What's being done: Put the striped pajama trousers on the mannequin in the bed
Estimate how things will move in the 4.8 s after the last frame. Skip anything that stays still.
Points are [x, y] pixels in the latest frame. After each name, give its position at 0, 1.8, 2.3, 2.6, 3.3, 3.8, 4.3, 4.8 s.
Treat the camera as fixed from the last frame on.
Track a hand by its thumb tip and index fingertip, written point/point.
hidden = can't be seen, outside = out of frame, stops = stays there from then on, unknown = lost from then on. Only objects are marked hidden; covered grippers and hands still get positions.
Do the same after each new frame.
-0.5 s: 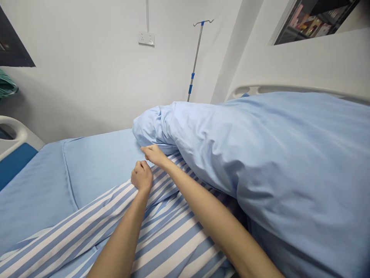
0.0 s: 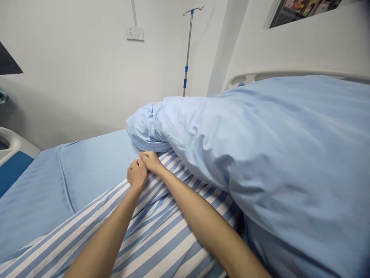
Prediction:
blue and white striped pajama trousers: [139, 225] [142, 225] [125, 243] [118, 254] [96, 249] [59, 277] [77, 264] [85, 260]
left hand: [139, 161]/[144, 166] [153, 139]/[156, 146] [153, 153]/[158, 156] [149, 154]/[155, 159] outside/[3, 267] outside [20, 224]/[21, 238] [52, 218]/[60, 225]
right hand: [140, 153]/[145, 162] [155, 143]/[157, 150] [153, 142]/[158, 150] [150, 145]/[155, 155] [130, 164]/[134, 169] outside [31, 223]/[39, 236] [58, 207]/[68, 219]

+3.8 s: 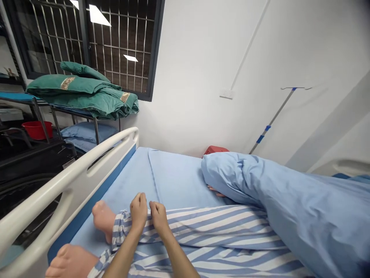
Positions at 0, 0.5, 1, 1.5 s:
blue and white striped pajama trousers: [188, 249] [196, 249] [192, 249] [192, 258]
left hand: [142, 196]/[145, 204] [165, 196]/[164, 204] [170, 202]/[170, 209] [181, 201]/[182, 207]
right hand: [150, 202]/[151, 214] [168, 199]/[169, 210] [180, 199]/[182, 210] [189, 197]/[192, 208]

